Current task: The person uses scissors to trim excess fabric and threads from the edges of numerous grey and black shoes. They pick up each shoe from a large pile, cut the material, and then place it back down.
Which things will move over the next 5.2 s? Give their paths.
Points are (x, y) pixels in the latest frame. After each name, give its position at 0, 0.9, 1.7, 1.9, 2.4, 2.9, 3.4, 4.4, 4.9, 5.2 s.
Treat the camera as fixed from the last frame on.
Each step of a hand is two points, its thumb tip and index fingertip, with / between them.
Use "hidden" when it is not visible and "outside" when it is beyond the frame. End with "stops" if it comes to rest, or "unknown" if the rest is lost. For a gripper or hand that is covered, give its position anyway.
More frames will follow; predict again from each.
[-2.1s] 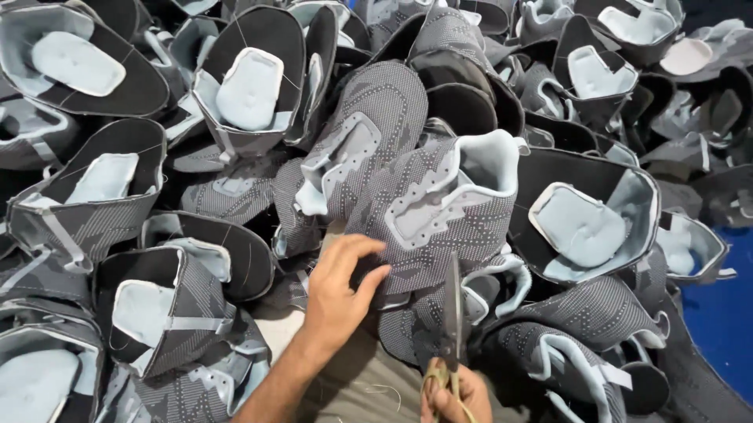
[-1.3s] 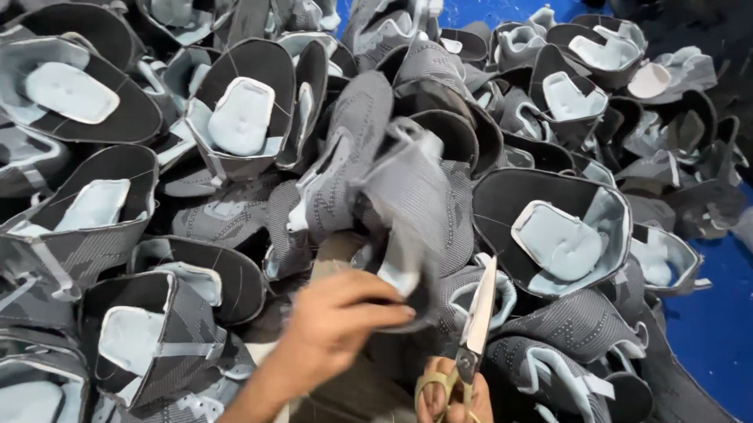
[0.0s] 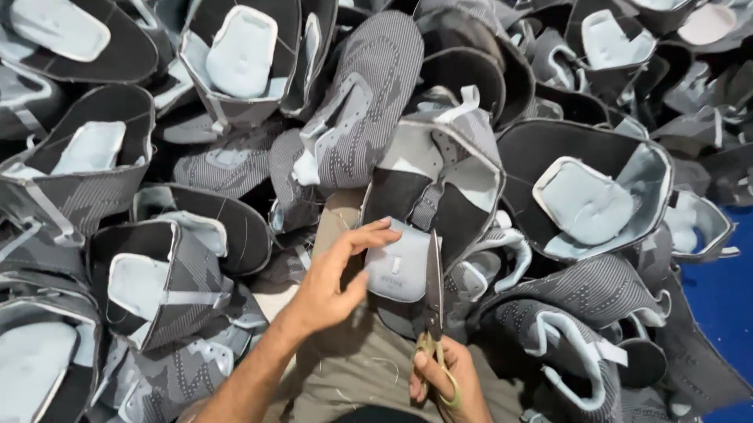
scissors with yellowish handles: (434, 323) (434, 345) (433, 358) (434, 364) (440, 369) (438, 373) (447, 366) (443, 363) (444, 362) (441, 354)
left hand: (367, 277)/(384, 251) (398, 262)/(389, 253) (387, 265)/(381, 258) (390, 272)/(382, 260) (389, 274)/(384, 263) (394, 276)/(391, 263) (387, 273)/(382, 261) (402, 265)/(395, 265) (397, 268)/(387, 265) (394, 268)/(384, 264)
right hand: (419, 353)/(417, 357) (472, 394)/(442, 412) (470, 405)/(438, 418) (469, 412)/(432, 414) (469, 421)/(432, 411) (462, 422)/(435, 419) outside (454, 418)/(441, 419) (474, 415)/(448, 420) (468, 401)/(447, 416)

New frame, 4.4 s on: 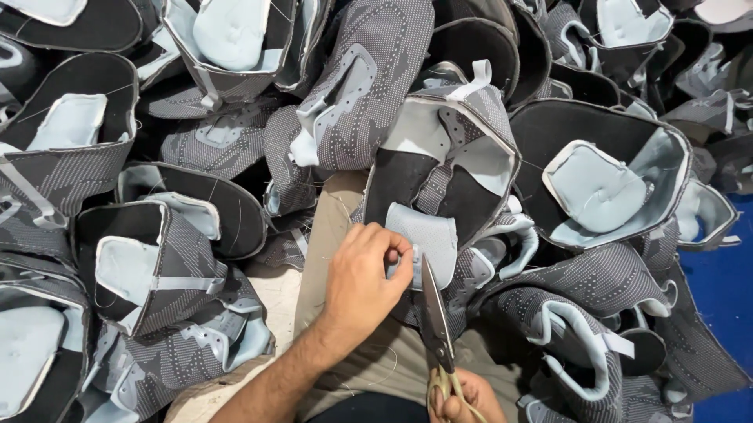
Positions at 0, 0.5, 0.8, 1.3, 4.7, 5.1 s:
scissors with yellowish handles: (444, 350) (445, 350) (443, 342) (453, 340) hidden (481, 336)
grey knit shoe upper: hidden hidden hidden hidden (420, 187) (413, 168)
left hand: (408, 255)/(400, 254) (402, 257)/(392, 254) (399, 257)/(389, 252) (380, 238)/(377, 231) (390, 224)/(405, 218) (426, 293)/(450, 276)
right hand: (453, 406)/(439, 405) (474, 405)/(446, 406) (469, 392)/(446, 403) (466, 394)/(450, 398) unknown

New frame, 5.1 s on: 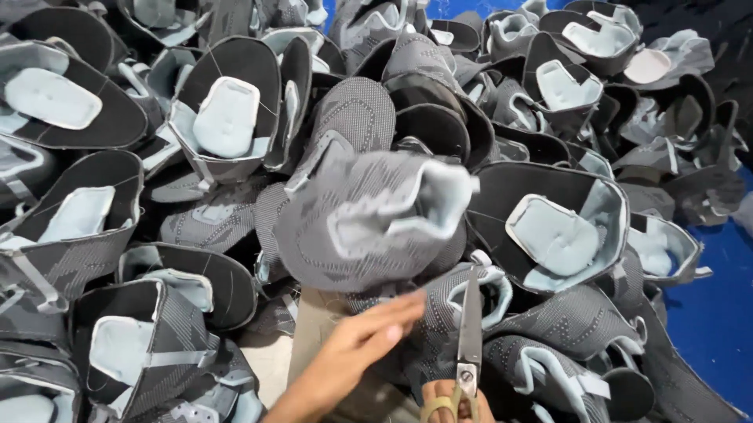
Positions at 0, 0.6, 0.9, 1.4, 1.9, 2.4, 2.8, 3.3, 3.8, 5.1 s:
scissors with yellowish handles: (467, 374) (445, 359) (421, 355) (431, 361) (406, 323) (445, 355) (422, 342) (431, 397) (417, 374) (399, 365)
grey knit shoe upper: (374, 221) (386, 246) (385, 248) (386, 245) (381, 263) (381, 244) (387, 234) (378, 233) (381, 222) (377, 222)
left hand: (397, 331)/(420, 313) (345, 259)/(321, 254) (330, 279)/(317, 273) (346, 287)/(319, 256) (345, 296)/(339, 261) (395, 321)/(401, 286) (376, 250)/(360, 214) (336, 303)/(338, 278) (351, 311)/(342, 283) (348, 295)/(337, 288)
right hand: (454, 422)/(453, 421) (445, 413)/(433, 414) (418, 399)/(417, 407) (435, 408)/(429, 420) (445, 375)/(396, 382) (425, 404)/(432, 409) (421, 381)/(415, 398) outside (443, 419)/outside (438, 394)/outside

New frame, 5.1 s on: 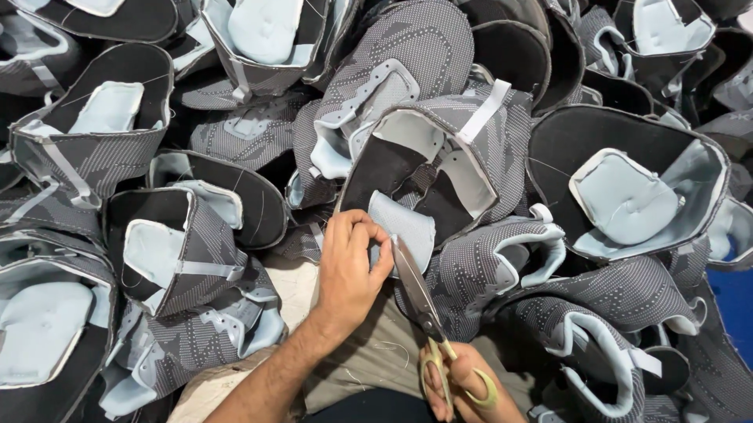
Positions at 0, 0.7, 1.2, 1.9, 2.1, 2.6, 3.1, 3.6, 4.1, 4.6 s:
scissors with yellowish handles: (431, 325) (423, 334) (450, 340) (459, 336) (448, 327) (458, 303) (440, 297) (396, 234) (409, 260) (454, 295)
grey knit shoe upper: (433, 170) (433, 170) (432, 182) (430, 195) (427, 196) (128, 199) hidden hidden hidden hidden
grey knit shoe upper: (394, 73) (394, 73) (394, 73) (394, 73) (394, 73) (394, 73) (387, 105) (295, 179) (181, 152) hidden
grey knit shoe upper: (540, 148) (540, 148) (540, 148) (540, 148) (540, 148) (540, 148) (540, 148) (540, 148) (540, 148) (496, 189)
left hand: (388, 245)/(377, 237) (382, 254)/(372, 245) (346, 235)/(350, 221) (401, 277)/(412, 265) (377, 228)/(340, 186) (332, 224)/(296, 174) (377, 174)/(332, 123) (231, 207)/(205, 196) (215, 230)/(200, 194) (447, 182)/(479, 165)
right hand: (472, 363)/(438, 384) (448, 378)/(430, 391) (470, 388)/(443, 396) (442, 387)/(437, 381) (474, 396)/(430, 373) (457, 351)/(438, 357) (431, 339)/(426, 347) (403, 262)/(375, 286) (394, 290)/(390, 306) (432, 330)/(425, 336)

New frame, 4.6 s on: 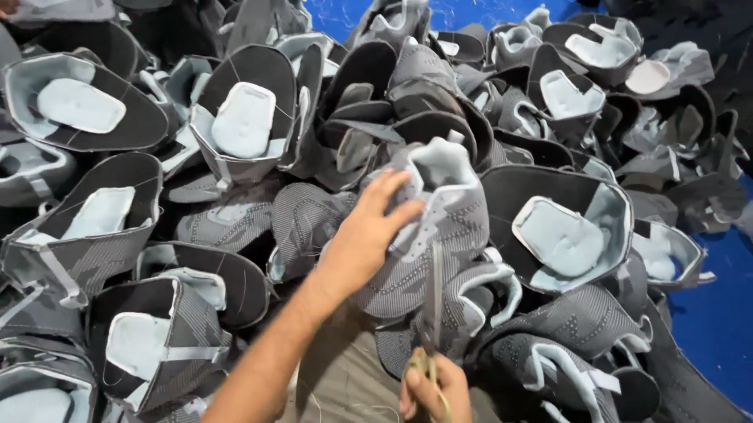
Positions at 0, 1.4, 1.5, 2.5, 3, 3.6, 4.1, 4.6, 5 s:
scissors with yellowish handles: (429, 335) (415, 311) (436, 342) (477, 368) (418, 275) (438, 348) (434, 323) (440, 315) (433, 302)
grey knit shoe upper: (424, 229) (409, 222) (403, 220) (430, 204) (415, 227) (407, 217) (401, 215) stops
left hand: (395, 231)/(417, 212) (348, 244)/(345, 244) (347, 245)/(343, 235) (359, 212)/(360, 217) (360, 262)/(344, 241) (389, 295)/(384, 278) (395, 243)/(383, 212) (405, 221)/(396, 210) (396, 222)/(388, 220)
right hand: (413, 373)/(409, 381) (434, 342)/(419, 371) (454, 395)/(431, 398) outside/(460, 414) (431, 302)/(413, 327) (448, 392)/(432, 402) (455, 364)/(425, 376) (443, 353)/(431, 366) (434, 332)/(425, 353)

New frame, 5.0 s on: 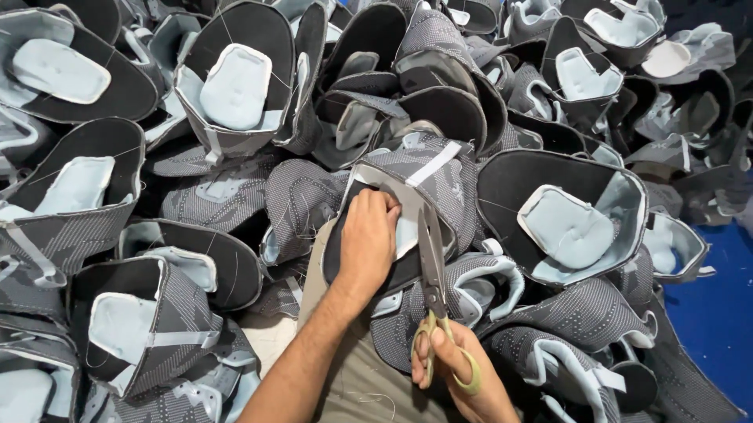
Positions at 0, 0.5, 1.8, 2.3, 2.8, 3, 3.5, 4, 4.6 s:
scissors with yellowish handles: (434, 297) (425, 292) (417, 286) (415, 286) (424, 309) (433, 324) (414, 322) (408, 325) (401, 315)
grey knit shoe upper: (406, 211) (397, 212) (400, 208) (396, 212) (395, 223) (394, 232) (385, 222) (390, 216) (393, 227)
left hand: (399, 210)/(389, 207) (396, 211)/(387, 210) (382, 211)/(376, 209) (382, 216)/(374, 214) (367, 232)/(369, 226) (303, 210)/(305, 204) (355, 259)/(350, 233) (320, 228)/(323, 228) (263, 215)/(255, 209)
right hand: (434, 330)/(423, 349) (434, 324)/(420, 350) (420, 319)/(418, 341) (428, 317)/(418, 344) (437, 345)/(422, 365) (444, 363)/(431, 382) (436, 359)/(419, 380) (439, 360)/(416, 382) (428, 360)/(408, 372)

